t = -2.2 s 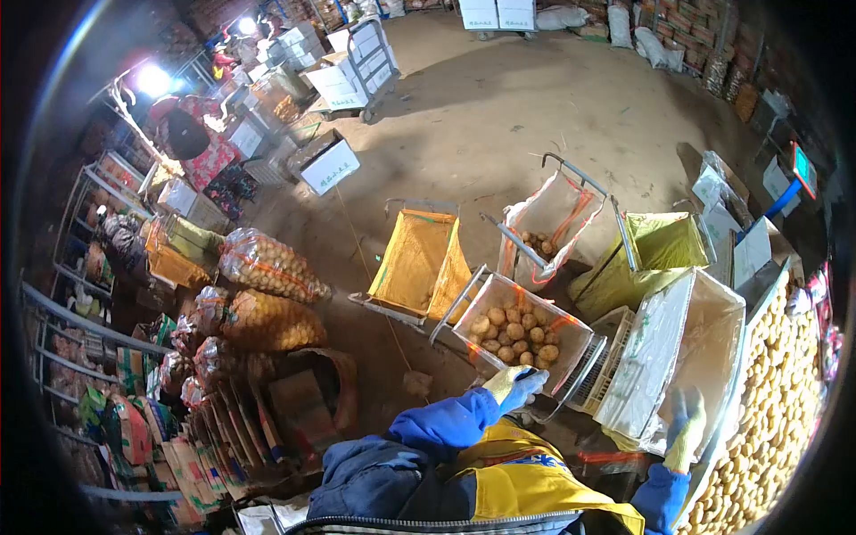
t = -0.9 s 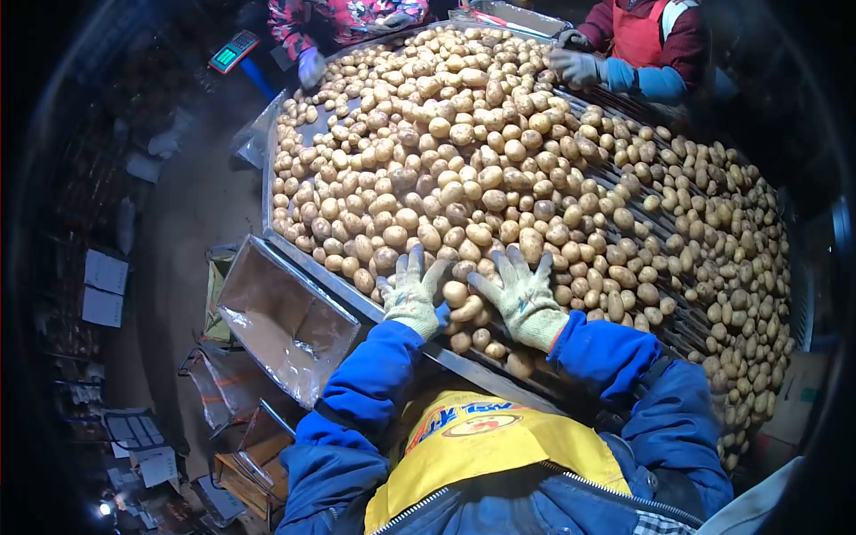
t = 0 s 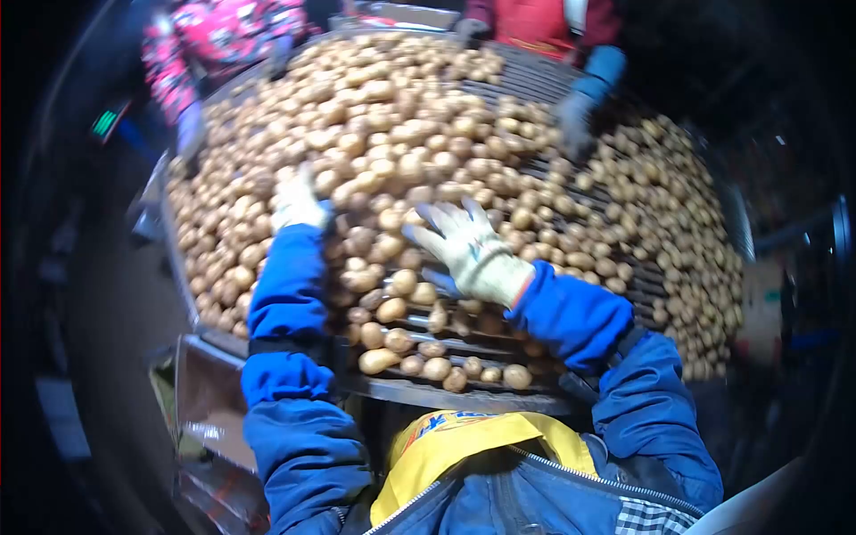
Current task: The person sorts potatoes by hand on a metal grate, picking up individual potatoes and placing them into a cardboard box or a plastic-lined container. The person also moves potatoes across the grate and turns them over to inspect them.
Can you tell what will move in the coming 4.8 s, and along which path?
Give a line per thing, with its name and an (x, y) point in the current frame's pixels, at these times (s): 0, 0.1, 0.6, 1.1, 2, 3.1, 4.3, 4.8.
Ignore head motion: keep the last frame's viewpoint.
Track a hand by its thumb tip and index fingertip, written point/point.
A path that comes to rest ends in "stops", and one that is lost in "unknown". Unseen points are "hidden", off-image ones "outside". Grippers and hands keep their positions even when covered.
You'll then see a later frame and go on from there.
left hand: (329, 204)/(304, 165) (330, 197)/(301, 160) (543, 362)/(571, 341) (521, 285)/(521, 261) (688, 365)/(699, 358) (647, 313)/(661, 286) (617, 310)/(621, 289) (620, 308)/(624, 287)
right hand: (427, 276)/(411, 229) (503, 293)/(506, 245) (573, 305)/(617, 288) (709, 360)/(715, 354) (718, 344)/(719, 338) (716, 302)/(725, 300) (656, 239)/(656, 226) (659, 250)/(651, 227)

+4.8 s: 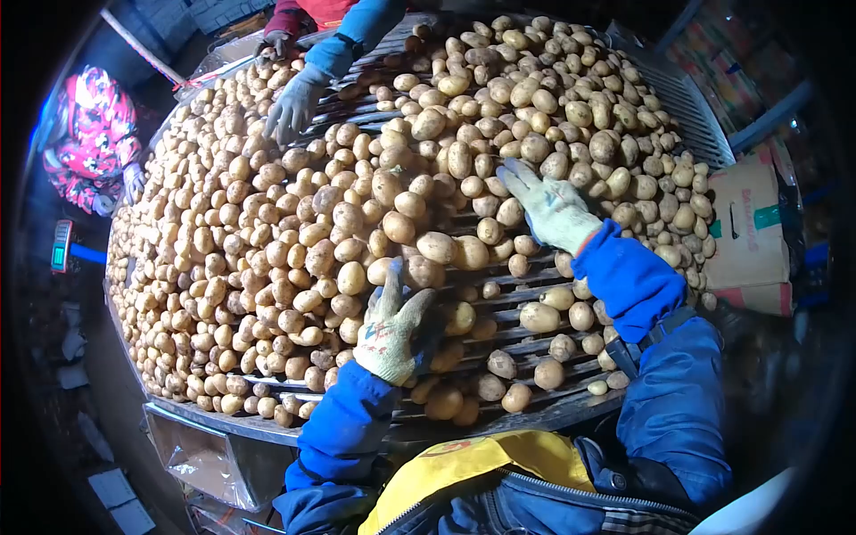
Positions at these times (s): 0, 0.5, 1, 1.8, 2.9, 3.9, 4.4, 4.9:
small yellow potato: hidden hidden (444, 279) outside hidden hidden hidden hidden
left hand: (434, 323)/(433, 293) (431, 328)/(432, 292) (341, 341)/(367, 307) outside (203, 521)/(201, 512) (301, 328)/(285, 276) (276, 309)/(266, 266) (398, 381)/(421, 356)
right hand: (532, 204)/(509, 175) (522, 202)/(516, 188) (435, 305)/(427, 243) (382, 298)/(367, 255) (375, 319)/(357, 276) (340, 348)/(323, 305) (348, 350)/(339, 305) (520, 300)/(555, 273)

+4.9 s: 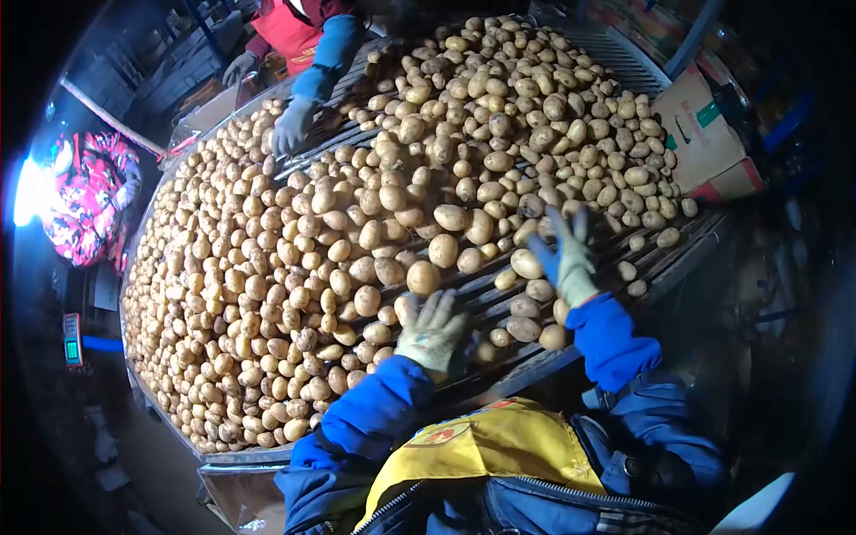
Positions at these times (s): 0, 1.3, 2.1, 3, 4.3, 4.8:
large round yellow potato: hidden hidden hidden (435, 240) outside hidden
round tan potato: hidden (489, 257) hidden (473, 263) outside hidden
mottled brown potato: hidden hidden hidden (396, 268) outside hidden
oval yellow potato: hidden (368, 299) hidden (416, 307) outside hidden
left hand: (452, 343)/(465, 315) (412, 300)/(405, 295) (469, 286)/(436, 264) (408, 267)/(411, 259) outside outside
right hand: (530, 242)/(550, 214) (482, 259)/(475, 255) (494, 300)/(486, 274) (441, 256)/(428, 249) outside outside

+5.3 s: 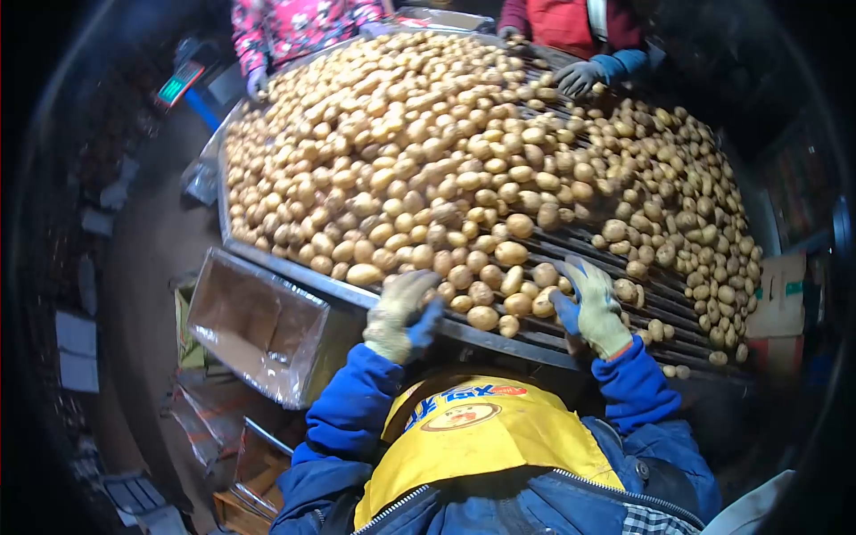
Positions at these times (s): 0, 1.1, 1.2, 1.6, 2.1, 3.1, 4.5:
oval speckled tan potato: hidden hidden hidden (511, 190) (513, 202) (516, 229) (443, 251)
oval yellow potato: hidden hidden hidden hidden hidden (548, 199) (464, 226)
left hand: (435, 304)/(433, 278) (534, 276)/(544, 260) (537, 274)/(544, 260) (527, 198)/(509, 181) (545, 245)/(542, 223) (499, 194)/(527, 205) (432, 204)/(466, 203)
right hand: (555, 294)/(561, 264) (584, 247)/(587, 236) (603, 207)/(605, 197) (573, 208)/(576, 187) (615, 241)/(622, 225) (540, 203)/(550, 188) (500, 238)/(519, 196)

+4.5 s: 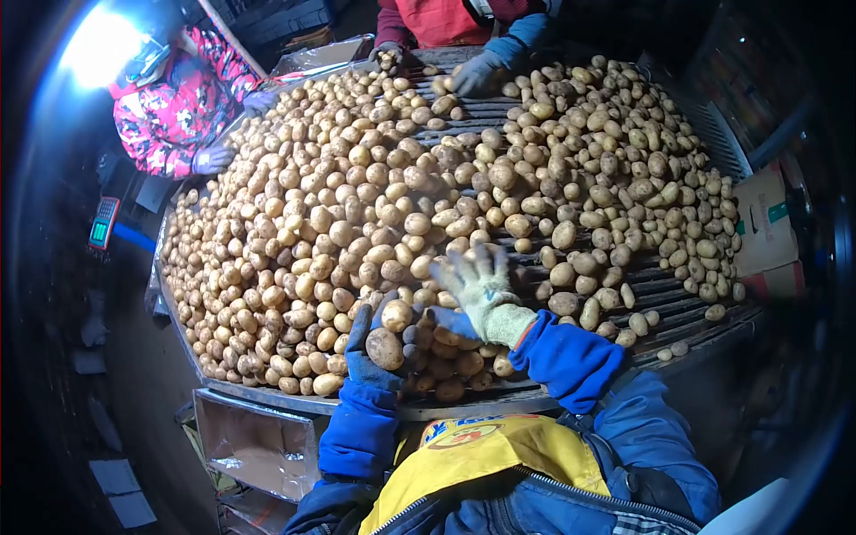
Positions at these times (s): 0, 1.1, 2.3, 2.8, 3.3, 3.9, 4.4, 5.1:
oval speckled tan potato: (384, 349) (396, 361) (389, 399) (360, 503) outside outside (296, 509) hidden
oval yellow potato: (396, 316) (399, 326) (385, 365) (345, 482) outside outside (285, 489) hidden
small dark potato: hidden hidden (531, 211) (310, 410) outside hidden hidden hidden
left hand: (355, 307)/(389, 289) (369, 316)/(401, 298) (352, 363)/(378, 335) (328, 490)/(335, 461) outside outside (261, 499)/(264, 481) (343, 388)/(318, 375)
right hand: (436, 314)/(442, 259) (544, 225)/(542, 209) (519, 228)/(518, 211) (316, 417)/(303, 396) outside outside (296, 452)/(301, 450) (583, 333)/(589, 302)

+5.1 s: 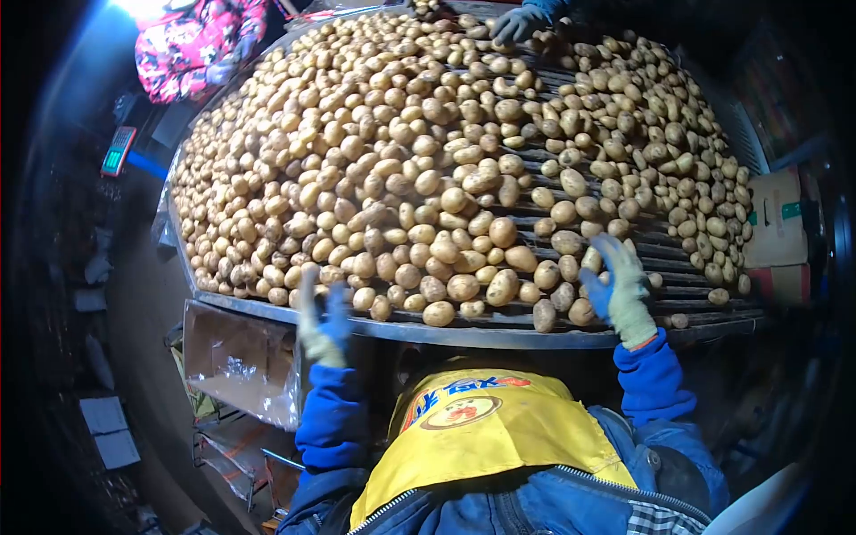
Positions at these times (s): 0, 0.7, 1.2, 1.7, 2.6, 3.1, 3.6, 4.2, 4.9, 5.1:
smooth tan potato: (503, 231) (503, 231) (503, 231) (502, 230) (448, 281) (428, 282) (373, 334) hidden hidden hidden
large round tan potato: hidden hidden hidden hidden (434, 209) (404, 213) (310, 295) (252, 350) hidden hidden
large oval tan potato: hidden hidden hidden hidden (461, 228) (440, 233) (342, 288) (273, 356) hidden hidden
pale tan potato: hidden hidden hidden hidden (528, 175) (501, 186) (325, 247) hidden hidden hidden
left hand: (330, 296)/(308, 280) (461, 215)/(473, 180) (443, 158)/(438, 125) (457, 211)/(464, 204) (411, 191)/(467, 194) (370, 197)/(429, 190) (274, 281)/(324, 242) (237, 360)/(252, 349) (411, 265)/(407, 228) (408, 243)/(399, 202)
right hand: (584, 273)/(592, 241) (588, 218)/(583, 193) (563, 189)/(560, 160) (503, 208)/(507, 180) (439, 223)/(448, 190) (495, 198)/(499, 174) (334, 260)/(343, 229) (403, 230)/(403, 203) (554, 231)/(546, 211) (585, 236)/(588, 217)

